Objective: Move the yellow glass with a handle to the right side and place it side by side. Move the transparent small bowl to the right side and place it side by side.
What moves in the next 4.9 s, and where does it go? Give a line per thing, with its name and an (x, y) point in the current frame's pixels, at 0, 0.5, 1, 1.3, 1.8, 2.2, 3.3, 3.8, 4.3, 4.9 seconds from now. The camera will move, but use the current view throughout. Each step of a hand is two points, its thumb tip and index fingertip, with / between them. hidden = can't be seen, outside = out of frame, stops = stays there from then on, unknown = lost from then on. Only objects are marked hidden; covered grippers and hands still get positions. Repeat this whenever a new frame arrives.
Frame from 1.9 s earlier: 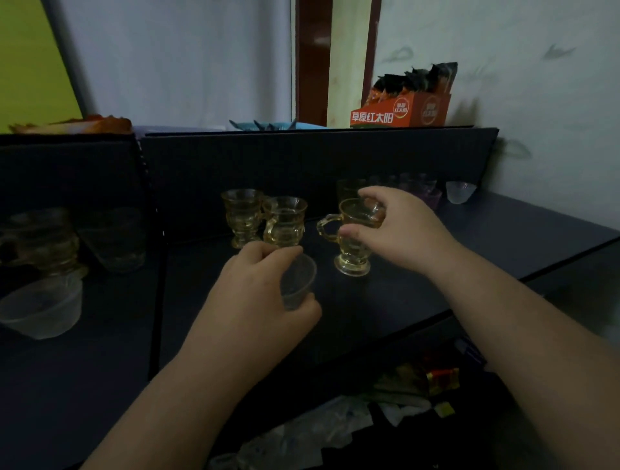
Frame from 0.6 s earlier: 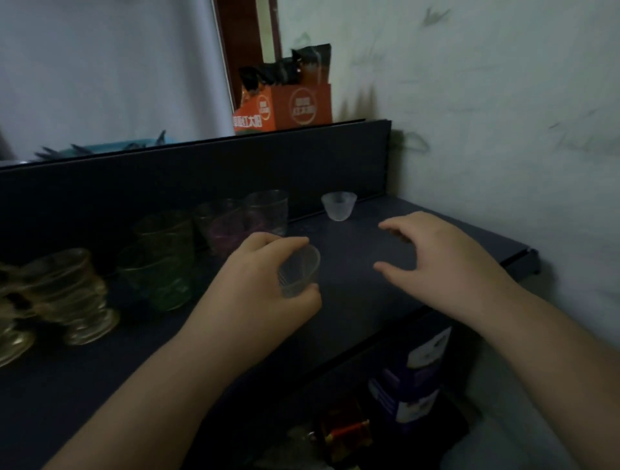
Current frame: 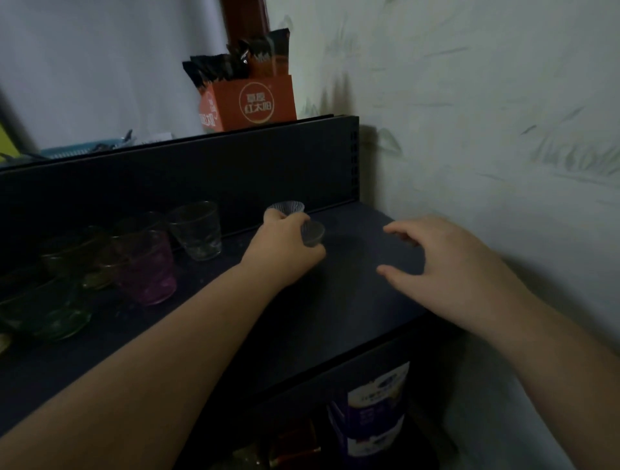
left hand: (325, 244)/(309, 213) (255, 281)/(236, 231) outside outside unknown
right hand: (379, 269)/(382, 225) (326, 266)/(326, 224) (0, 389)/(10, 313) outside unknown

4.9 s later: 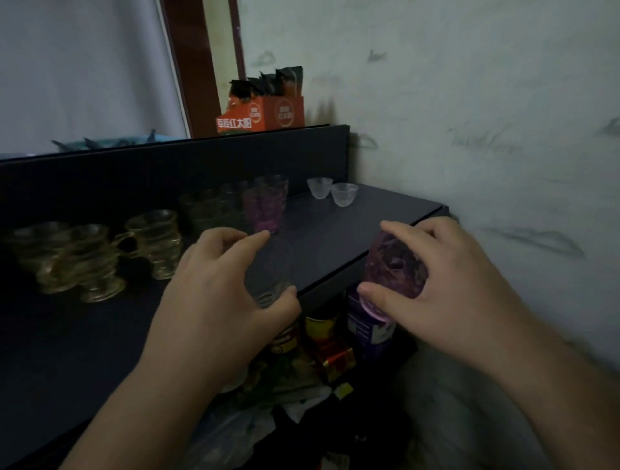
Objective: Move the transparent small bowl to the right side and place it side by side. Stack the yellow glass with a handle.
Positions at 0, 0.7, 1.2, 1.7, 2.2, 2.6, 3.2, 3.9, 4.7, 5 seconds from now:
purple glass: (392, 274) (350, 200) (295, 207) (304, 199) stops
transparent glass: (270, 273) (309, 215) (289, 215) (293, 216) (292, 221) stops
left hand: (302, 292)/(273, 219) (334, 218)/(309, 181) (316, 213)/(283, 184) (322, 219)/(282, 179) (293, 259)/(241, 225) (130, 415)/(3, 382) unknown
right hand: (366, 292)/(381, 221) (339, 203)/(342, 167) (292, 204)/(287, 178) (320, 205)/(314, 174) (336, 231)/(317, 200) (226, 319)/(201, 264) outside outside outside outside

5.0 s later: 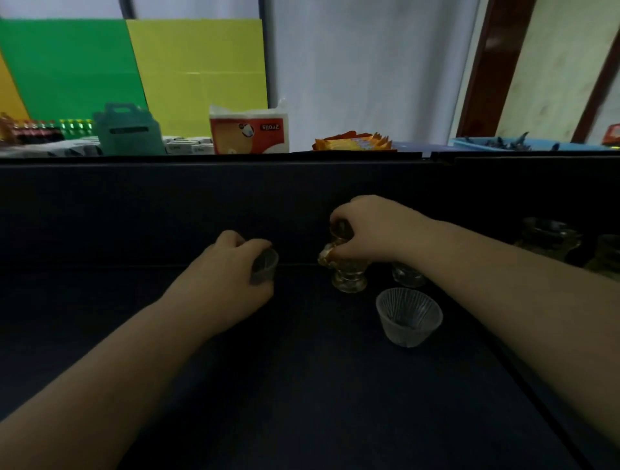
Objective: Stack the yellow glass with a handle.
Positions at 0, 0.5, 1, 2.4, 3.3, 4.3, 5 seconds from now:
yellow glass with handle: (349, 257) (423, 234) outside outside stops
small transparent ribbed bowl: (262, 266) (303, 256) outside outside outside outside outside
left hand: (276, 281)/(272, 233) (323, 284)/(319, 214) outside outside outside outside outside
right hand: (326, 253)/(327, 219) (409, 216)/(415, 184) outside outside outside outside outside

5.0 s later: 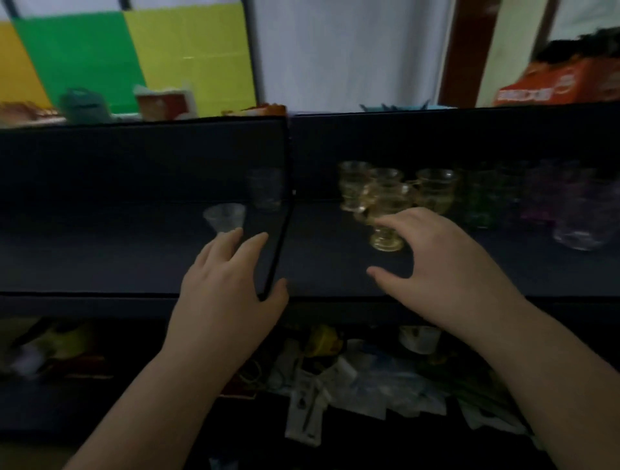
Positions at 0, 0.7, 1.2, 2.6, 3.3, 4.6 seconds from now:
small transparent ribbed bowl: (225, 217) (225, 217) (218, 215) (215, 211) (487, 260) (577, 212)
transparent glass: (265, 189) (265, 189) (261, 188) (294, 212) outside hidden
left hand: (288, 281)/(265, 227) (201, 226)/(176, 183) (221, 228)/(226, 194) (221, 223)/(223, 179) (520, 283)/(500, 209) (610, 243)/(598, 171)
right hand: (365, 269)/(370, 215) (236, 212)/(239, 175) (232, 199)/(249, 160) (242, 202)/(283, 169) outside (591, 228)/(602, 187)

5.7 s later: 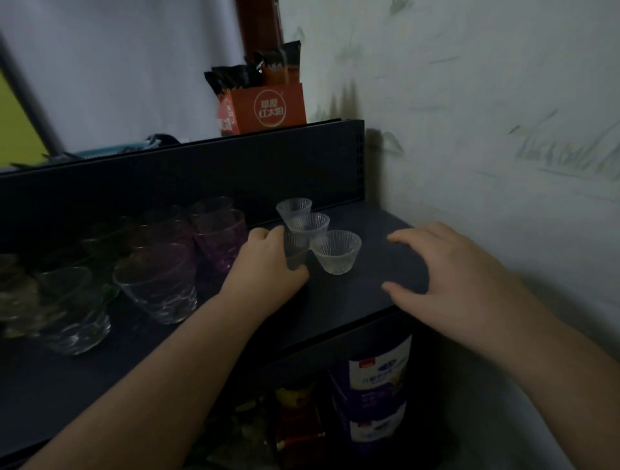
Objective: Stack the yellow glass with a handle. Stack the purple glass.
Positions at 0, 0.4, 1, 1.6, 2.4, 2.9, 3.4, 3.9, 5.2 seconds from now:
left hand: (306, 268)/(288, 238) (270, 316)/(250, 250) outside outside outside outside outside outside outside
right hand: (383, 287)/(383, 234) (313, 299)/(315, 245) outside outside outside outside outside outside outside

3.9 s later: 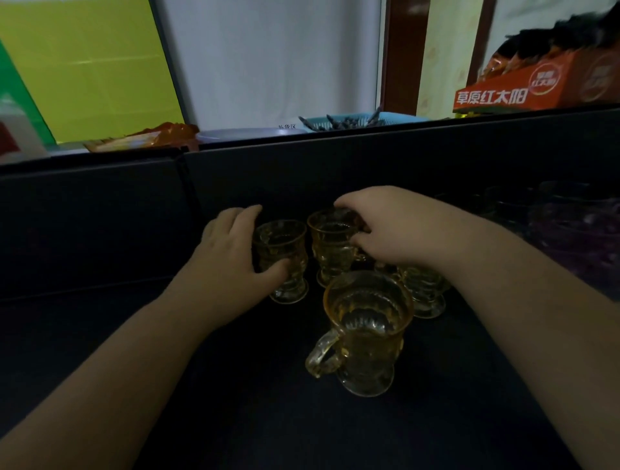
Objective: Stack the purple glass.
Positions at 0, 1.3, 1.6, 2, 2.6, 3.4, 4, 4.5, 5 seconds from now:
yellow glass with handle: (422, 289) (422, 289) (422, 289) (405, 281) (386, 263) (358, 265) (358, 268) (363, 261) (363, 261)
yellow glass with handle: (335, 244) (340, 235) (344, 220) stops
yellow glass with handle: (284, 258) (296, 240) (295, 221) stops
yellow glass with handle: (367, 331) (367, 331) (367, 331) (357, 312) (307, 281) (298, 271) stops
left hand: (292, 263)/(260, 203) (302, 244)/(266, 203) (355, 222)/(318, 175) (406, 319)/(374, 256) (340, 278)/(295, 210) (323, 276)/(273, 233) (325, 280)/(290, 238) (497, 416)/(418, 288) outside/(606, 234)
right hand: (350, 237)/(327, 198) (339, 235)/(348, 199) (355, 226)/(380, 208) (359, 246)/(382, 234) (357, 256)/(372, 200) (348, 268)/(359, 240) (361, 285)/(377, 253) outside/(572, 366) outside

